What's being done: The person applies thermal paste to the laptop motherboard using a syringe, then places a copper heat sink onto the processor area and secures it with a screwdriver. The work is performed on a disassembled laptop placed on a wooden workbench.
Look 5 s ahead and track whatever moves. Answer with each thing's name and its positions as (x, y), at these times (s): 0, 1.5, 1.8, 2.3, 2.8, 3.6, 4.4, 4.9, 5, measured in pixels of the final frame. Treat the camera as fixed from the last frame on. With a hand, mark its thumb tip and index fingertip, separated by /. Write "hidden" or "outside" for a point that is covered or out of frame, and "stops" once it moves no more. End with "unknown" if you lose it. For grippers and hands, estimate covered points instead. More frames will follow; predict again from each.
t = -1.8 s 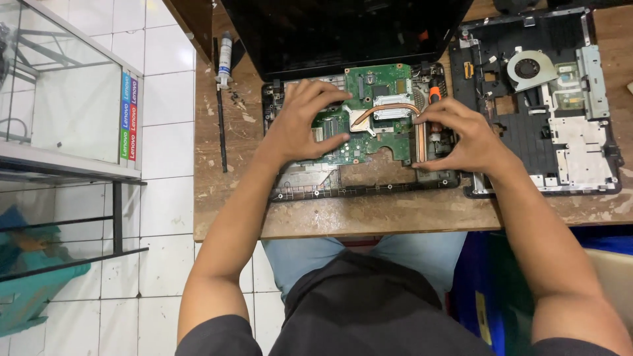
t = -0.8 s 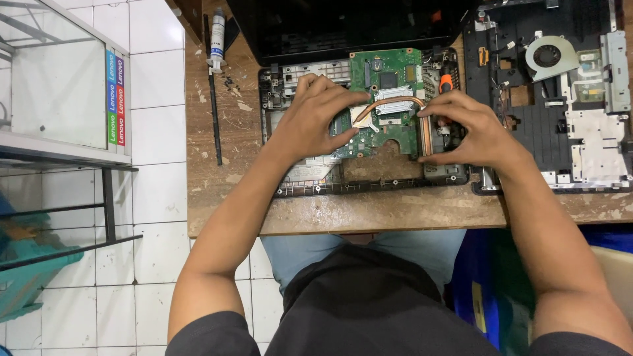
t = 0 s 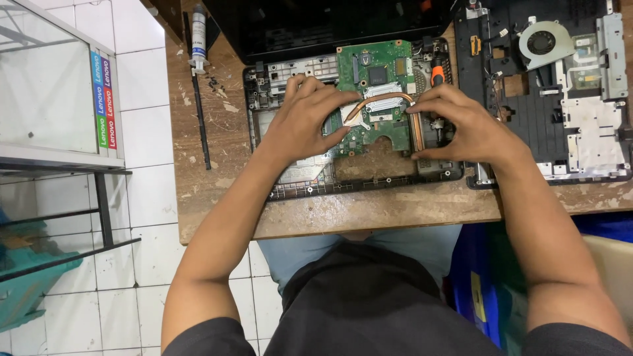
left hand: (346, 130)/(357, 99) (342, 130)/(354, 99) (336, 114)/(345, 77) (318, 93)/(331, 85) (335, 111)/(337, 95) (347, 137)/(345, 110) (346, 136)/(341, 113) stops
right hand: (417, 155)/(407, 112) (411, 173)/(403, 120) (415, 166)/(414, 113) (415, 162)/(406, 115) (415, 168)/(403, 119) (413, 173)/(403, 123) stops

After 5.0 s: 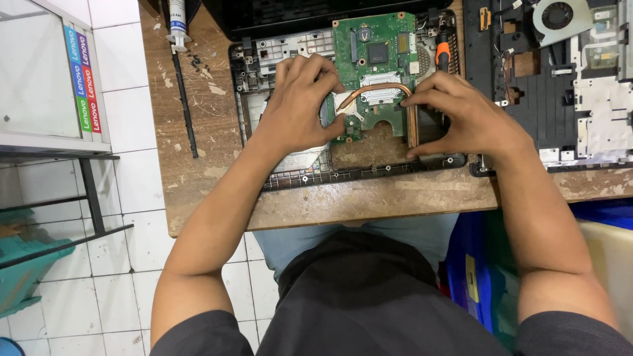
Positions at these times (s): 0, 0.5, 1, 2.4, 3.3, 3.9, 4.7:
right hand: (415, 161)/(403, 106) (415, 161)/(404, 106) (415, 158)/(408, 98) (418, 158)/(412, 90) (418, 162)/(410, 106) (417, 158)/(412, 104) (443, 77)/(449, 64)

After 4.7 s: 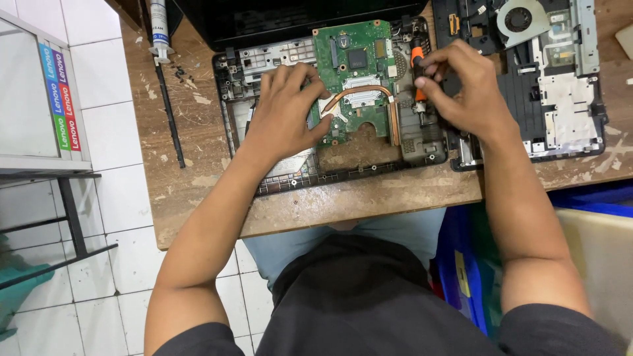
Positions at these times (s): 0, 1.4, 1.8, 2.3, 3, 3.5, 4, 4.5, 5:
orange and black screwdriver: (418, 71) (383, 38) (368, 52) (363, 56) (363, 57) (349, 60) (341, 53) (354, 51) (350, 57)
left hand: (329, 119)/(320, 100) (333, 118)/(329, 93) (331, 117)/(336, 88) (332, 119)/(334, 90) (347, 102)/(343, 68) (359, 87)/(352, 63) (362, 80)/(362, 58) (369, 101)/(376, 69) (362, 98)/(360, 71)
right hand: (420, 79)/(425, 66) (375, 38)/outside (364, 51)/(367, 4) (358, 61)/(358, 29) (356, 48)/(384, 41) (354, 65)/(351, 39) (357, 59)/(350, 41) (353, 48)/(386, 53) (347, 65)/(377, 60)

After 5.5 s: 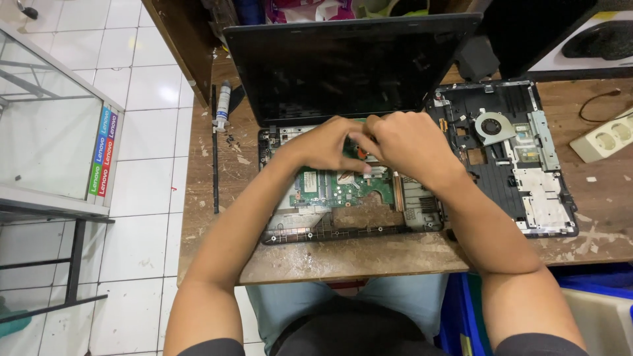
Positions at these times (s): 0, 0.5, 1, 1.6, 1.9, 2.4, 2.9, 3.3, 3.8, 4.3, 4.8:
orange and black screwdriver: (364, 146) (367, 143) (368, 142) (395, 144) (400, 147) (397, 149) (397, 153) (399, 156) (396, 162) stops
left hand: (373, 173)/(377, 156) (374, 171)/(381, 149) (374, 165)/(377, 150) (361, 165)/(364, 155) stops
right hand: (359, 139)/(377, 138) (361, 143)/(378, 136) (374, 145)/(374, 134) (397, 148)/(395, 140) (409, 148)/(403, 148) (398, 152)/(392, 147) (399, 152)/(396, 150) (426, 155)/(410, 160) (438, 163)/(406, 164) (400, 158)/(412, 154) (403, 154)/(422, 150)

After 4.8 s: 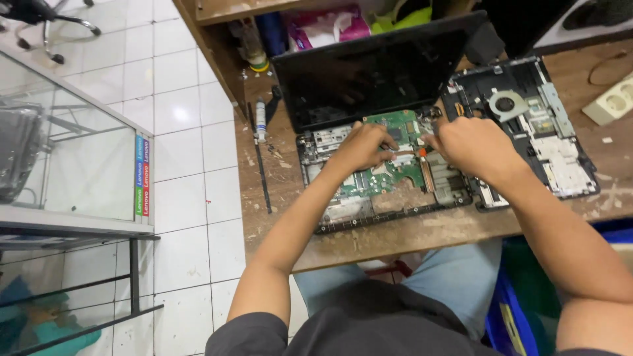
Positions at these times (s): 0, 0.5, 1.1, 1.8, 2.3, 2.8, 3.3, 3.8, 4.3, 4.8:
orange and black screwdriver: (423, 149) (425, 149) (422, 150) (427, 143) (430, 139) stops
left hand: (395, 158)/(395, 150) (396, 160)/(396, 150) (395, 161)/(395, 151) (428, 163)/(425, 144) (433, 157)/(447, 135) (429, 154)/(435, 154) (432, 159)/(426, 152) (435, 162)/(438, 143) (427, 157)/(432, 149) (424, 152)/(427, 151)

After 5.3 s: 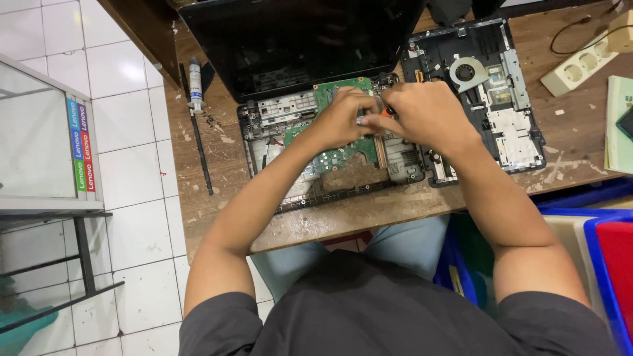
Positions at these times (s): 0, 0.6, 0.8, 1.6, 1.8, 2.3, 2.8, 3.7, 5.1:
orange and black screwdriver: (385, 113) (387, 106) (382, 112) (384, 110) (384, 109) (380, 115) (371, 115) (346, 122) (346, 115)
left hand: (383, 137)/(375, 123) (384, 130)/(385, 114) (375, 130)/(371, 120) (375, 127)/(376, 127) (376, 130)/(383, 113) (370, 125)/(379, 126) (337, 124)/(349, 115) (338, 128)/(342, 122) (357, 147)/(349, 130)
right hand: (365, 118)/(392, 110) (374, 105)/(400, 110) (378, 122)/(376, 102) (386, 117)/(385, 107) (373, 111)/(399, 120) (386, 122)/(385, 111) (370, 116)/(373, 109) (346, 126)/(354, 119) (341, 122)/(365, 122)

